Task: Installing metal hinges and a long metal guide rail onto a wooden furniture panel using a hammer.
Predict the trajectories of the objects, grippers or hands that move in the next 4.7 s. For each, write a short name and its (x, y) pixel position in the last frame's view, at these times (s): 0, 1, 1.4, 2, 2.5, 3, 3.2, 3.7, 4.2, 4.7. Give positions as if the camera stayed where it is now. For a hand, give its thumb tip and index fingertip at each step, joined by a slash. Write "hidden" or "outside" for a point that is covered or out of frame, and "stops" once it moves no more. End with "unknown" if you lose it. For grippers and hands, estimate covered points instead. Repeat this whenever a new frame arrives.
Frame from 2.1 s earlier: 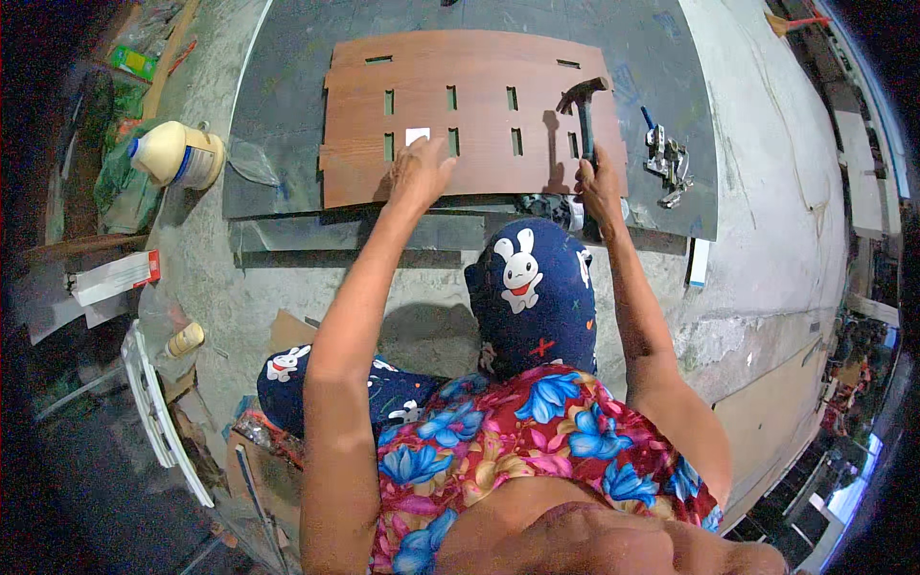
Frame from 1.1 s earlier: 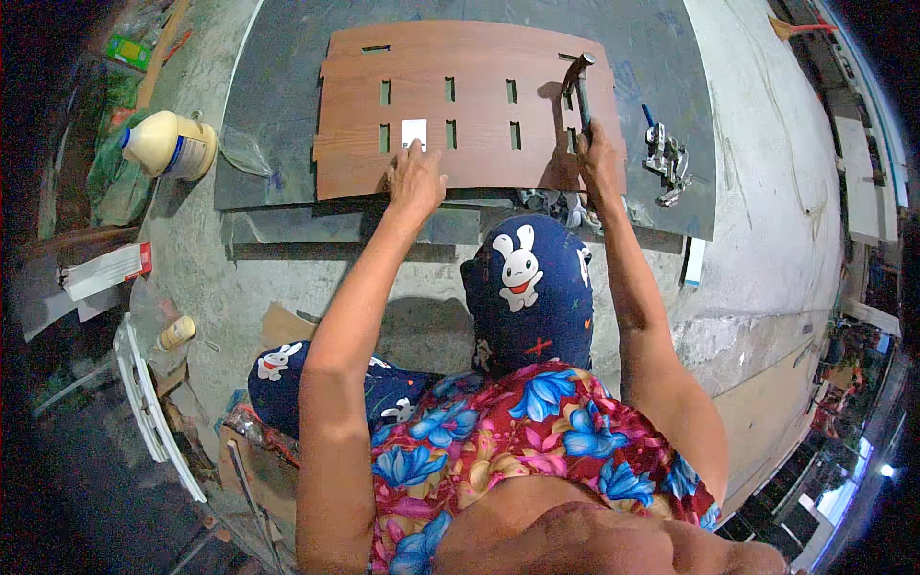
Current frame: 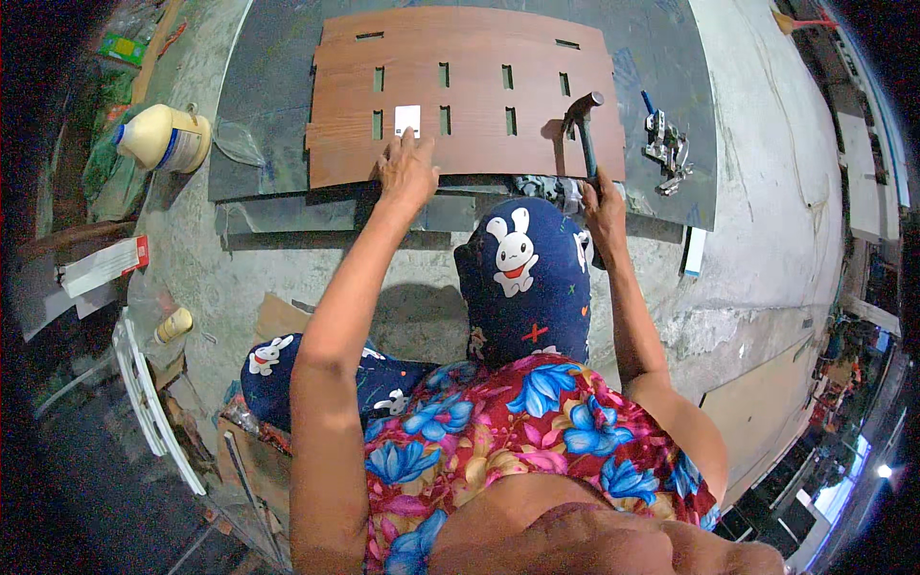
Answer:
claw hammer with blue handle: (588, 147) (491, 122) (470, 104) (402, 135) (423, 115) (404, 124) (420, 104) (327, 104) (330, 186) (339, 179)
left hand: (433, 170)/(427, 139) (421, 175)/(415, 144) (399, 175)/(357, 141) (333, 168)/(328, 175) (342, 134)/(305, 149) (232, 169)/(222, 168) (212, 238)/(208, 240) (231, 435)/(224, 450) (246, 437)/(232, 446) (245, 437)/(233, 446)
right hand: (587, 183)/(594, 167) (501, 144)/(498, 147) (479, 124)/(477, 125) (440, 137)/(435, 133) (428, 136)/(428, 141) (425, 137)/(423, 141) (435, 119)/(432, 119) (364, 104)/(352, 98) (364, 180)/(344, 173) (371, 172)/(355, 165)

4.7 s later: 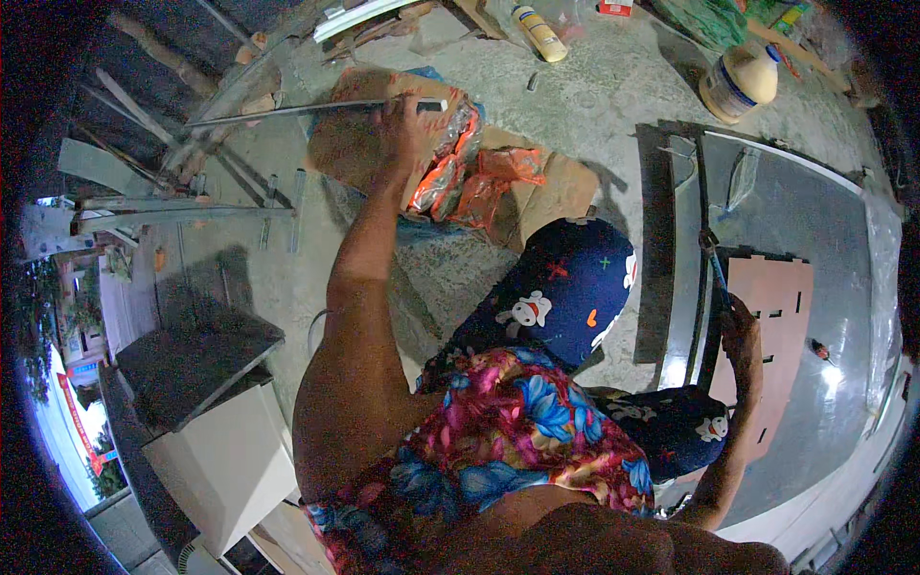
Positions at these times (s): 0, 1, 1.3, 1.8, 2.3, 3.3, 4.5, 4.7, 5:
claw hammer with blue handle: (720, 282) (738, 284) (747, 286) (771, 288) (772, 287) (790, 295) (770, 402) (768, 420) (765, 407)
long gray metal guide rail: (309, 109) (455, 85) (499, 111) (521, 139) (526, 151) (535, 150) (594, 139) (658, 140) (745, 181)
left hand: (429, 111)/(418, 94) (643, 138)/(645, 135) (694, 207)/(692, 193) (755, 297)/(756, 276) (746, 311)/(752, 277) (465, 91)/(436, 79) (574, 117)/(573, 111) (642, 118)/(633, 107) (738, 164)/(721, 139)
right hand: (727, 314)/(728, 296) (736, 312)/(739, 294) (738, 309)/(742, 294) (765, 306)/(759, 303) (766, 306)/(757, 299) (783, 308)/(767, 308) (782, 369)/(773, 353) (777, 386)/(770, 366) (771, 410)/(767, 388)

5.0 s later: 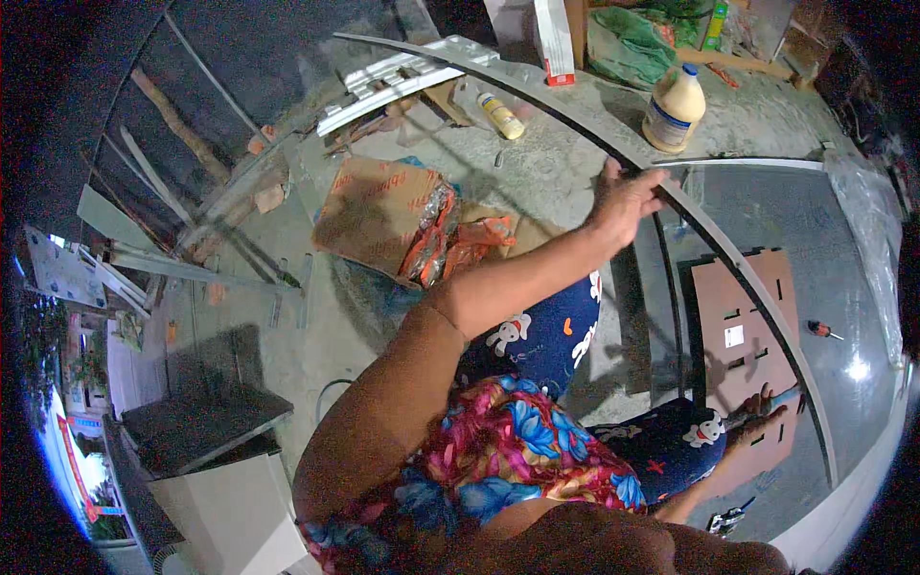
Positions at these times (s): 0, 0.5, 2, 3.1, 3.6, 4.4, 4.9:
claw hammer with blue handle: (772, 404) (790, 368) (784, 478) (734, 503) (740, 499) (722, 438) (725, 426)
long gray metal guide rail: (661, 184) (754, 246) (749, 359) (729, 351) (727, 367) (711, 358) (732, 378)
left hand: (662, 177)/(647, 162) (776, 272)/(752, 250) (630, 187)/(652, 161) (684, 266)/(695, 258) (716, 359)/(726, 349) (615, 215)/(633, 200) (682, 283)/(687, 273)
right hand: (778, 404)/(769, 386) (788, 386)/(782, 361) (784, 489)/(781, 471) (746, 499)/(742, 496) (737, 490)/(736, 490) (705, 440)/(707, 437) (707, 432)/(712, 428)

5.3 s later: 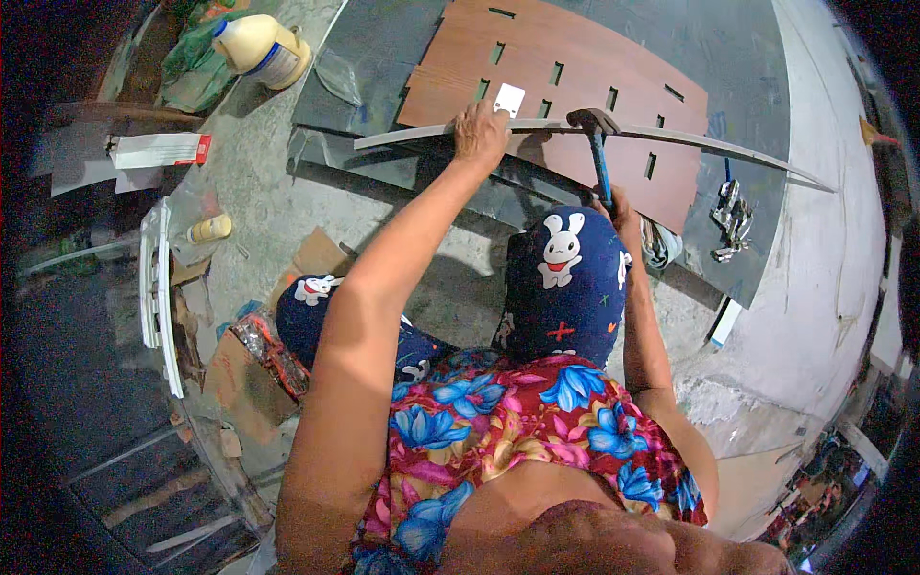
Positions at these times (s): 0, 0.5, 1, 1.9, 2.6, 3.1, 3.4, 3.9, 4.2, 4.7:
claw hammer with blue handle: (602, 175) (598, 178) (602, 174) (589, 174) (612, 170) (607, 170) (637, 170) (637, 181) stops
long gray metal guide rail: (604, 128) (603, 129) (600, 128) (602, 128) (604, 130) (599, 129) (602, 132) (582, 126) stops
left hand: (507, 132)/(503, 119) (519, 132)/(523, 120) (519, 132)/(523, 119) (521, 132)/(524, 121) (526, 131)/(526, 120) (524, 132)/(524, 121) (520, 133)/(525, 125) (470, 122)/(476, 115) (523, 134)/(525, 121) (529, 127)/(528, 121)
right hand: (595, 202)/(601, 188) (601, 208)/(608, 191) (612, 208)/(613, 182) (596, 205)/(602, 178) (613, 194)/(617, 175) (612, 197)/(618, 180) (631, 197)/(633, 181) (630, 204)/(632, 188) stops

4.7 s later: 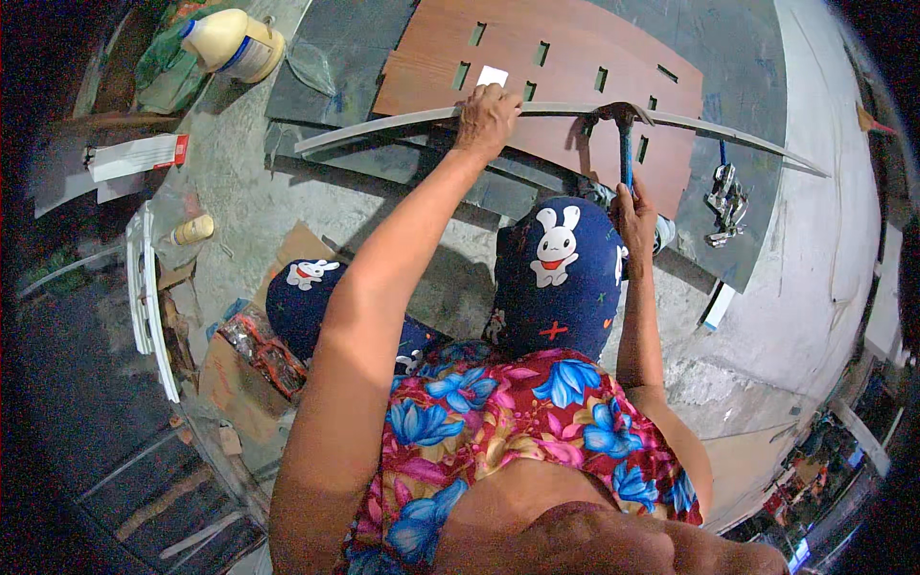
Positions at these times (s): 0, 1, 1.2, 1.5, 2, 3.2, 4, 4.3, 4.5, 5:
claw hammer with blue handle: (627, 164) (608, 162) (593, 154) (590, 138) (566, 114) (565, 90) (603, 109) (591, 118) stops
long gray metal guide rail: (569, 109) (568, 111) (567, 112) (559, 115) (545, 117) (537, 118) stops
left hand: (517, 111)/(516, 104) (490, 119)/(483, 104) (488, 120)/(482, 104) (492, 119)/(490, 104) (504, 120)/(497, 107) (505, 116)/(497, 107) (515, 119)/(504, 98) (527, 111)/(519, 93) (523, 105)/(518, 99) (554, 124)/(546, 125)
right hand: (619, 187)/(623, 171) (610, 188)/(613, 176) (599, 188)/(608, 176) (595, 165)/(606, 150) (582, 136)/(576, 110) (575, 96)/(557, 86) (613, 120)/(605, 113) (601, 134)/(596, 129) (595, 142)/(588, 137) (596, 144)/(585, 137)

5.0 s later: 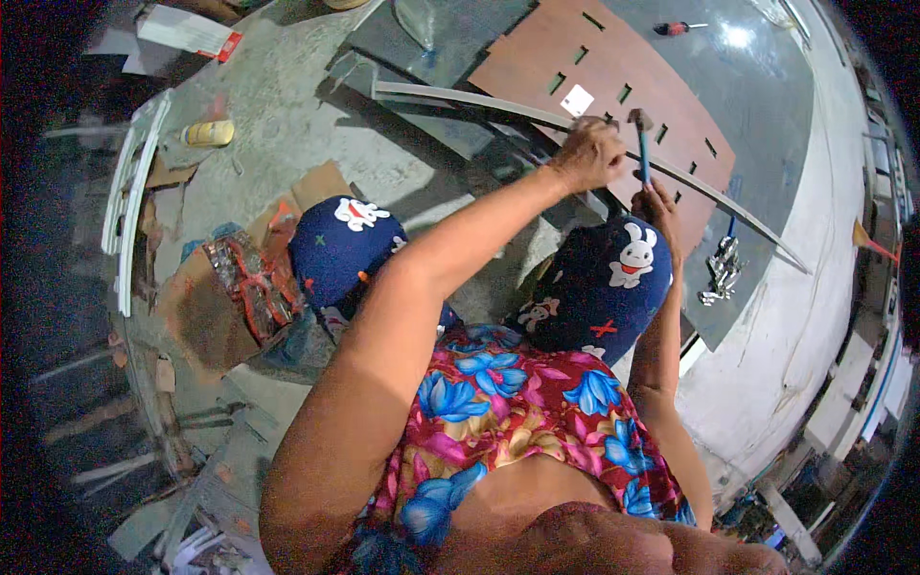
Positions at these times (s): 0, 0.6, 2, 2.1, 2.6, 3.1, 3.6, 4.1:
claw hammer with blue handle: (645, 168) (671, 154) (643, 60) (638, 55) (625, 59) (597, 63) (603, 60) (631, 82)
long gray metal guide rail: (618, 149) (618, 149) (618, 145) (617, 144) (628, 143) (641, 140) (617, 126) (614, 132)
left hand: (622, 157)/(615, 155) (576, 86)/(568, 94) (494, 111)/(497, 87) (494, 111)/(499, 87) (493, 95)/(490, 91) (405, 65)/(405, 51) (359, 61)/(358, 48) (452, 60)/(452, 59)
right hand: (649, 187)/(639, 178) (664, 175)/(661, 166) (631, 63)/(617, 43) (627, 60)/(613, 41) (617, 69)/(609, 53) (580, 53)/(576, 47) (596, 53)/(588, 44) (612, 60)/(604, 48)

